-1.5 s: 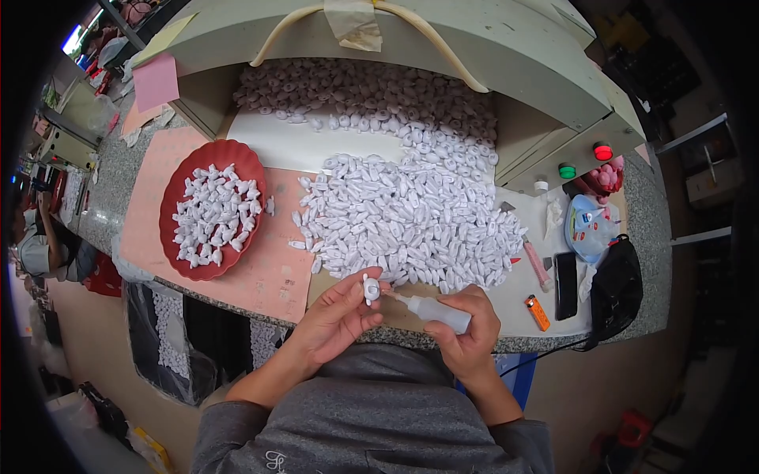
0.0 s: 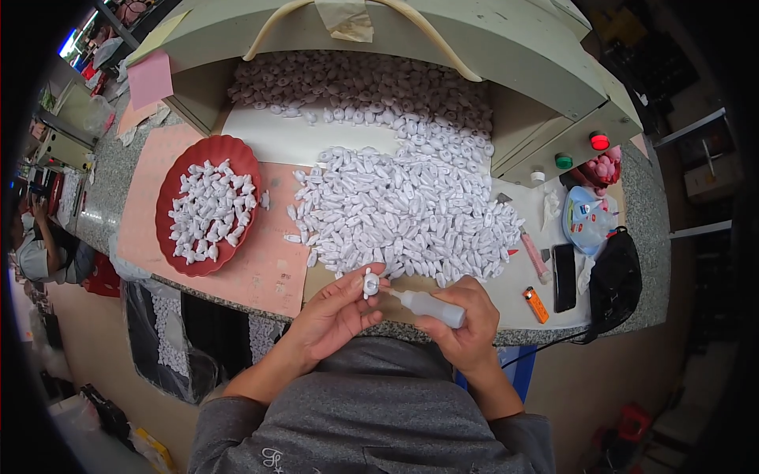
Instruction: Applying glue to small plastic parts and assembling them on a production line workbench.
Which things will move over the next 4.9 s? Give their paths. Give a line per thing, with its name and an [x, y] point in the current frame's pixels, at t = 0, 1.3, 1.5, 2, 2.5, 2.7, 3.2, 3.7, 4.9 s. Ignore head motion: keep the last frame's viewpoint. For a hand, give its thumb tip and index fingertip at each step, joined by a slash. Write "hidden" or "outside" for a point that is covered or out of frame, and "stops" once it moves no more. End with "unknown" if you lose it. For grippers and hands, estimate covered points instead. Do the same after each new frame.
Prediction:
translucent glue bottle: [433, 308] [391, 312] [393, 312] [405, 308] [420, 296] [414, 304] [418, 303] [415, 302] [507, 297]
white hollow plastic figure body: [371, 283] [311, 259] [332, 267] [335, 269] [360, 282] [363, 283] [367, 289] [369, 288] hidden
left hand: [357, 281]/[379, 267] [294, 262]/[311, 244] [316, 270]/[333, 253] [319, 273]/[335, 254] [349, 286]/[362, 268] [354, 291]/[361, 271] [359, 296]/[365, 282] [361, 295]/[368, 284] [397, 116]/[399, 99]
right hand: [416, 320]/[441, 295] [393, 303]/[389, 283] [396, 307]/[387, 283] [386, 303]/[385, 284] [384, 288]/[389, 277] [382, 294]/[387, 283] [386, 301]/[387, 291] [384, 300]/[385, 292] [485, 283]/[485, 267]

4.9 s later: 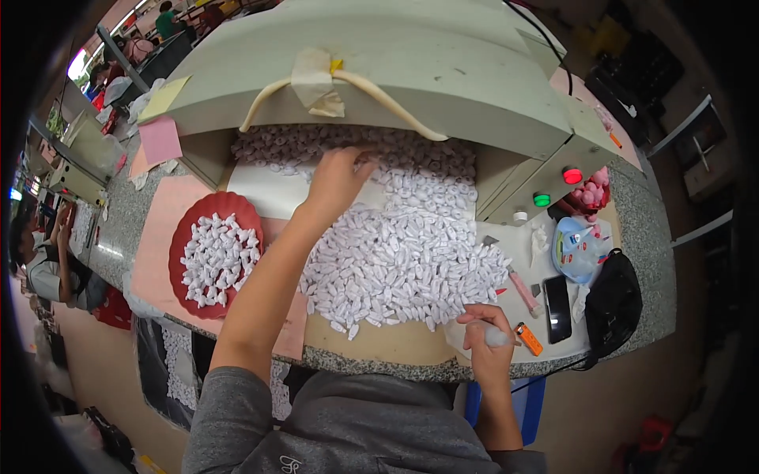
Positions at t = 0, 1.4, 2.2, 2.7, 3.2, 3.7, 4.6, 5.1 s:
translucent glue bottle: [495, 337] [430, 334] [419, 343] [417, 344] [417, 344] [420, 345] [410, 338] [408, 352]
white hollow plastic figure body: hidden [358, 318] [363, 323] [364, 326] [364, 325] [363, 326] [323, 309] [319, 310]
small white oblong plastic piece: hidden hidden hidden hidden hidden hidden [395, 320] [393, 337]
left hand: [388, 173]/[389, 157] [345, 320]/[362, 306] [348, 319]/[365, 310] [351, 321]/[367, 312] [352, 322]/[369, 314] [350, 322]/[366, 314] [307, 310]/[324, 297] [304, 310]/[319, 298]
right hand: [473, 325]/[472, 310] [420, 344]/[426, 328] [404, 354]/[424, 332] [402, 354]/[420, 333] [402, 353]/[421, 334] [405, 353]/[422, 335] [406, 332]/[406, 322] [408, 350]/[405, 338]

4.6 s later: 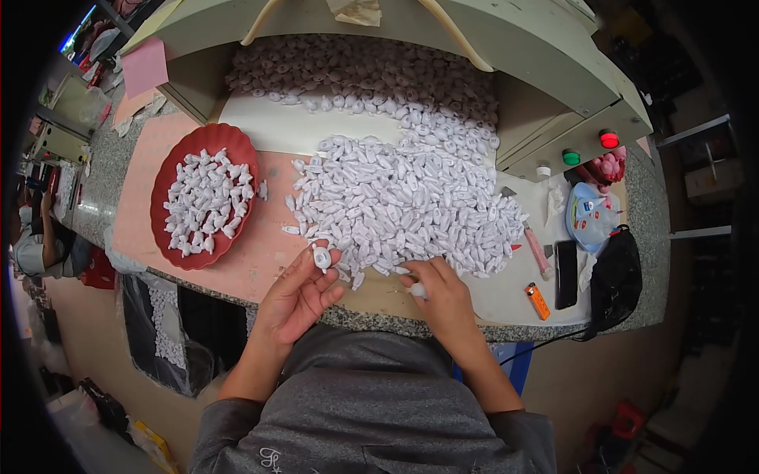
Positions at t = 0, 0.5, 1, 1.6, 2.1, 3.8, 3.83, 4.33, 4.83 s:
translucent glue bottle: [417, 290] [414, 306] [446, 305] [434, 307] [430, 307] [461, 288] [461, 287] [457, 281] [454, 293]
white hollow plastic figure body: [321, 257] [317, 258] [365, 273] [382, 285] [376, 291] hidden hidden hidden hidden
small white oblong plastic piece: [401, 270] [398, 289] [412, 288] [396, 290] [390, 296] hidden hidden hidden hidden
white hollow plastic figure body: hidden hidden hidden hidden hidden [360, 110] [360, 110] [362, 195] [366, 262]
left hand: [304, 258]/[322, 244] [300, 259]/[317, 245] [346, 270]/[362, 258] [371, 290]/[381, 275] [369, 299]/[377, 282] [360, 114]/[355, 102] [360, 116]/[356, 104] [351, 199]/[362, 180] [350, 262]/[370, 249]
right hand: [412, 284]/[414, 273] [414, 304]/[412, 291] [419, 298]/[417, 283] [404, 299]/[406, 288] [400, 305]/[400, 294] [438, 291]/[455, 274] [438, 293]/[455, 275] [461, 285]/[458, 274] [449, 304]/[459, 278]

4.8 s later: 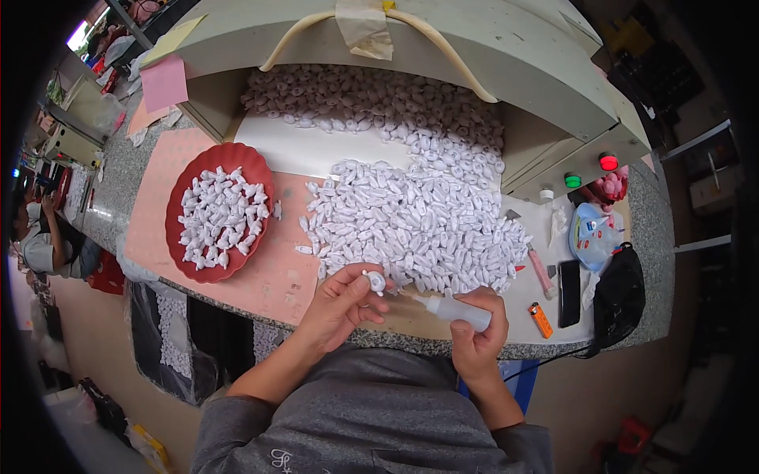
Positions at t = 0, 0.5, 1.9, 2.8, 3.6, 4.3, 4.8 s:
translucent glue bottle: [458, 312] [438, 311] [437, 316] [430, 307] [437, 306] [430, 321] [433, 318]
white hollow plastic figure body: [376, 282] [373, 288] [374, 289] [318, 272] [363, 290] [380, 298] [386, 298]
left hand: [361, 281]/[380, 269] [357, 280]/[383, 276] [361, 281]/[387, 273] [301, 269]/[327, 258] [342, 288]/[364, 274] [369, 301]/[380, 285] [375, 302]/[382, 284]
right hand: [453, 322]/[463, 298] [420, 322]/[442, 300] [424, 322]/[443, 305] [416, 301]/[425, 294] [411, 305]/[414, 290] [399, 311]/[407, 305] [404, 313]/[407, 305]

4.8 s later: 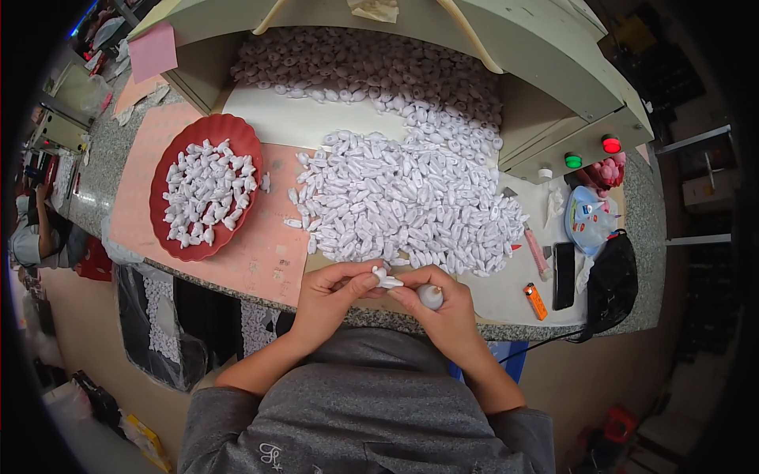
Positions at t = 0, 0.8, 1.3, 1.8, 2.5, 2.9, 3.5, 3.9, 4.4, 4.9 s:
translucent glue bottle: [431, 296] [425, 306] [428, 285] [476, 286] [477, 287] [478, 287] [418, 300] [436, 295] [456, 269] [458, 266]
white hollow plastic figure body: [381, 275] [377, 284] [303, 231] hidden hidden hidden hidden hidden hidden hidden
small white oblong plastic piece: [391, 282] [390, 289] [314, 228] hidden hidden hidden hidden hidden hidden hidden
white hollow plastic figure body: hidden hidden hidden hidden hidden [407, 107] [356, 265] [359, 271] [375, 262] [372, 260]
left hand: [369, 279]/[377, 261] [368, 290]/[379, 278] [300, 243]/[300, 223] [220, 181]/[215, 153] [421, 76]/[421, 59] [422, 106]/[429, 99] [342, 264]/[360, 245] [344, 271]/[363, 253] [357, 262]/[381, 245] [355, 260]/[379, 246]
right hand: [400, 291]/[403, 282] [396, 299]/[400, 290] [398, 283]/[397, 270] [450, 278]/[451, 262] [486, 280]/[488, 262] [455, 281]/[462, 258] [404, 314]/[407, 292] [433, 298]/[430, 290] [460, 279]/[452, 267] [461, 275]/[454, 261]

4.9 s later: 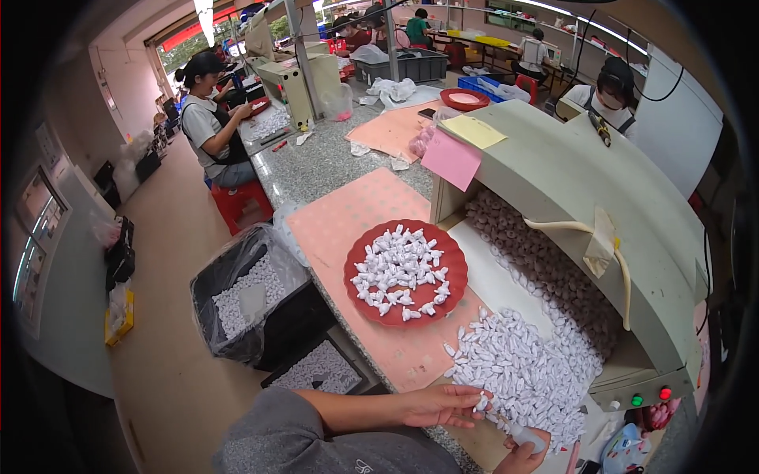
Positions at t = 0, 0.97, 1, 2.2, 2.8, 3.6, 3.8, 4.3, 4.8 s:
translucent glue bottle: [525, 437] [508, 448] [507, 447] [501, 446] [505, 445] [485, 436] [477, 435] [512, 446] [507, 445]
white hollow plastic figure body: [482, 403] [472, 408] [471, 408] [472, 410] [472, 410] [447, 375] [448, 376] [469, 402] [478, 412]
small white oblong plastic piece: hidden hidden hidden hidden hidden hidden [483, 422] [494, 432] [490, 418]
left hand: [474, 397]/[491, 397] [465, 401]/[480, 406] [465, 400]/[479, 405] [468, 402]/[481, 406] [467, 400]/[481, 407] [441, 365]/[456, 370] [440, 367]/[456, 371] [460, 396]/[475, 395] [470, 411]/[483, 405]
right hand: [523, 444]/[524, 433] [489, 452]/[515, 440] [489, 451]/[514, 440] [483, 448]/[509, 438] [488, 446]/[513, 437] [481, 428]/[494, 423] [477, 431]/[489, 420] [495, 435]/[499, 426] [490, 430]/[499, 422]

